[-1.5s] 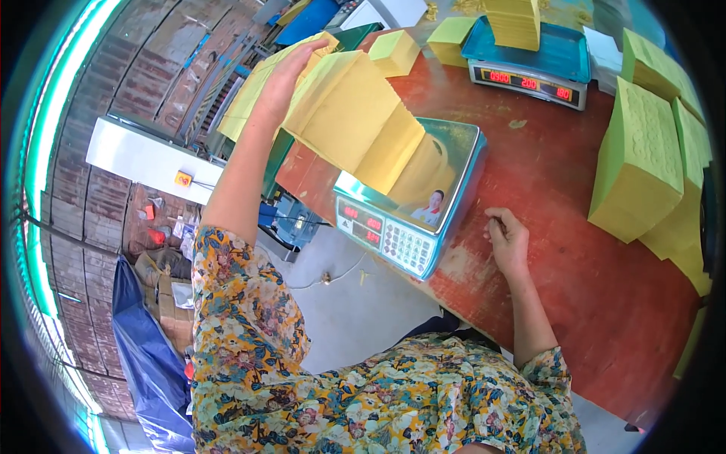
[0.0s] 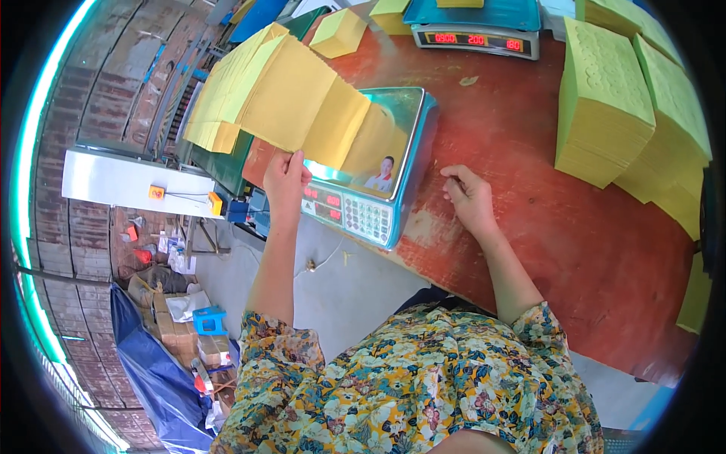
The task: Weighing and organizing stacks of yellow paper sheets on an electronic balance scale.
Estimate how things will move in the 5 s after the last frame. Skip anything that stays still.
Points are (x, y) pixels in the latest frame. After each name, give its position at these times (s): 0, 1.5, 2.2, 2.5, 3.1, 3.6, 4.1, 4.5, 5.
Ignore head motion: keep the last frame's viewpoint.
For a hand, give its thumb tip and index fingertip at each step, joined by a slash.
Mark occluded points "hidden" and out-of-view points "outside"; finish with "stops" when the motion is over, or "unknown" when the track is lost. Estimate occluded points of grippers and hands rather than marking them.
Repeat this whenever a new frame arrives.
left hand: (299, 153)/(302, 163) (376, 255)/(378, 263) (272, 205)/(279, 183) unknown
right hand: (449, 180)/(444, 173) (457, 178)/(451, 171) (480, 138)/(473, 126) (398, 39)/(394, 41) (308, 62)/(305, 78) (307, 11)/(291, 26) (305, 24)/(295, 43) (321, 62)/(314, 80) (329, 65)/(320, 83)

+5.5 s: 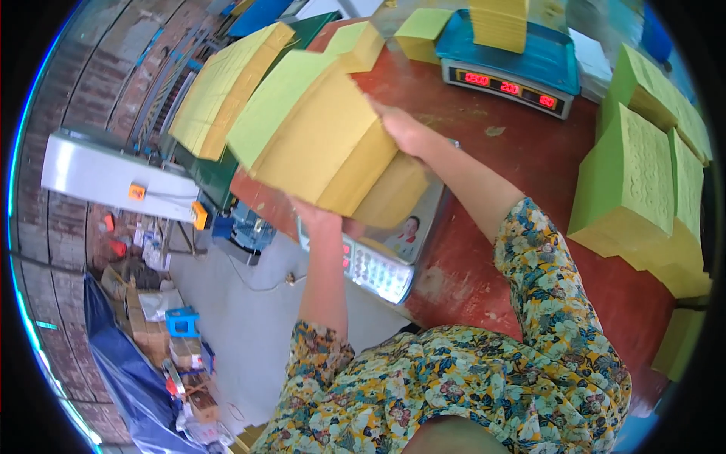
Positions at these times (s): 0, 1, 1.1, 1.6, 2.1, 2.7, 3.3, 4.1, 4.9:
tall stack of yellow paper: (315, 134) (329, 129) (322, 132) (318, 124) (325, 147) stops
left hand: (287, 178)/(296, 162) (304, 175)/(296, 155) (308, 176)/(306, 147) (316, 169)/(315, 153) (293, 236)/(300, 240) (382, 355)/(383, 345) (373, 378)/(375, 367) (290, 250)/(298, 252) (256, 128)/(251, 118)
right hand: (362, 97)/(350, 115) (354, 197)/(398, 148) (344, 195)/(388, 149) (350, 186)/(384, 152) (415, 310)/(431, 296) (420, 371)/(423, 361) (400, 387)/(402, 377) (342, 310)/(345, 301) (295, 158)/(287, 153)

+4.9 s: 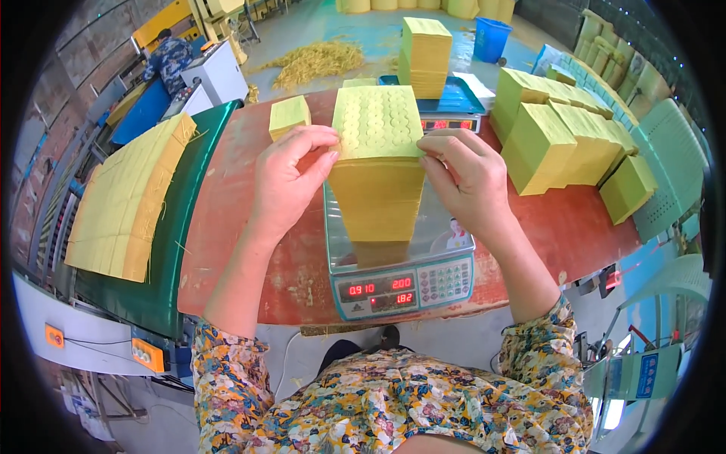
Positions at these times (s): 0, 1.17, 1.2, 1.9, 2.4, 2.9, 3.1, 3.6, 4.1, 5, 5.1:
thin bundle of yellow sheets: (378, 123) (393, 137) (392, 138) (417, 146) (504, 254) (504, 251) (506, 251) (503, 252) (496, 255) (470, 195) (468, 209)
left hand: (332, 155)/(332, 141) (319, 170)/(316, 146) (327, 178)/(322, 151) (416, 220)/(431, 204) (287, 251)/(298, 239) (261, 261)/(267, 251) (260, 264)/(266, 254) (260, 258)/(268, 248) (273, 233)/(286, 221) (424, 193)/(436, 167) (438, 202)/(444, 183)
right hand: (431, 157)/(431, 150) (457, 165)/(461, 160) (458, 173)/(463, 167) (480, 159)/(474, 140) (520, 274)/(521, 267) (525, 268)/(530, 261) (525, 272)/(531, 264) (523, 272)/(527, 263) (519, 274)/(523, 265) (505, 232)/(499, 205) (498, 242)/(493, 215)

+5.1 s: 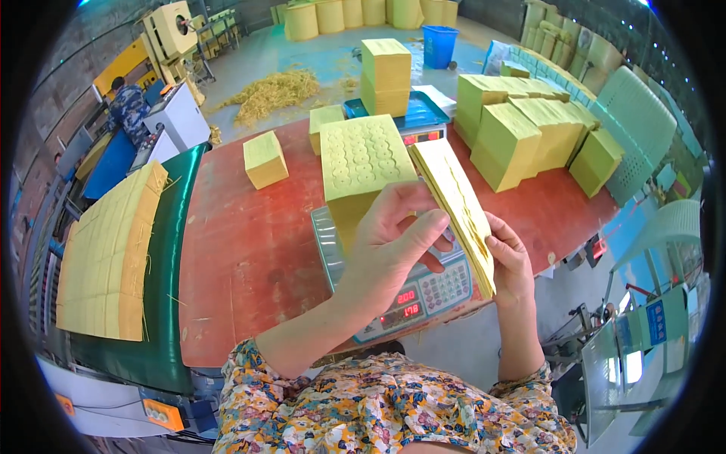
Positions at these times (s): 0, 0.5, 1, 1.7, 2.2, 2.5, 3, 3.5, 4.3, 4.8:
thin bundle of yellow sheets: (456, 213) (503, 247) (522, 244) (503, 242) (519, 246) stops
thin bundle of embossed yellow sheets: hidden hidden hidden (486, 253) (490, 254) (490, 247) (358, 135) (364, 147) stops
left hand: (439, 212)/(437, 195) (510, 233)/(508, 235) (529, 227)/(532, 228) (477, 244)/(480, 246) (457, 247)/(468, 231) (457, 244)/(469, 238) (311, 128)/(314, 143) (322, 138)/(320, 158) (320, 148)/(320, 162) (322, 147)/(317, 158)
right hand: (490, 237)/(479, 214) (525, 276)/(518, 258) (544, 265)/(538, 255) (515, 261)/(515, 251) (518, 272)/(521, 249) (517, 256)/(505, 237) (398, 130)/(391, 110) (397, 139)/(397, 118) (399, 148)/(396, 132) (406, 147)/(400, 140)

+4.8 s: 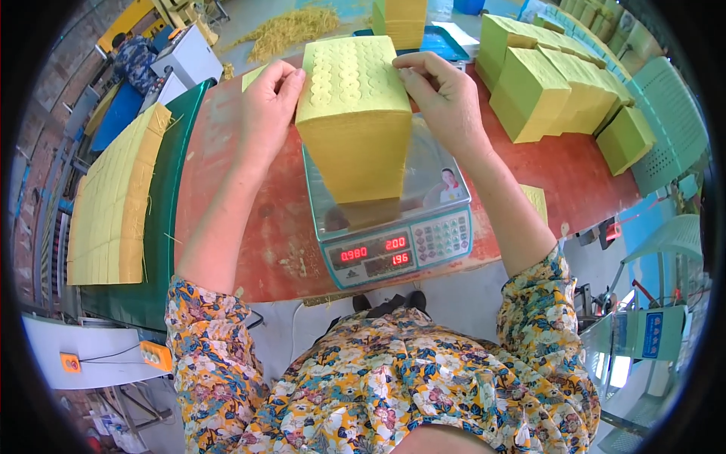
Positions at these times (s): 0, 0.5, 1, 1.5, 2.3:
tall stack of yellow paper: (355, 125) (355, 125) (355, 125) (355, 125) (381, 160)
left hand: (302, 71)/(299, 84) (232, 173)/(238, 172) (247, 195)/(256, 193) (278, 90)/(313, 99) (336, 102)/(359, 117)
right hand: (405, 74)/(399, 66) (475, 156)/(466, 147) (467, 181)/(457, 174) (437, 113)/(423, 118) (450, 231)/(441, 229)

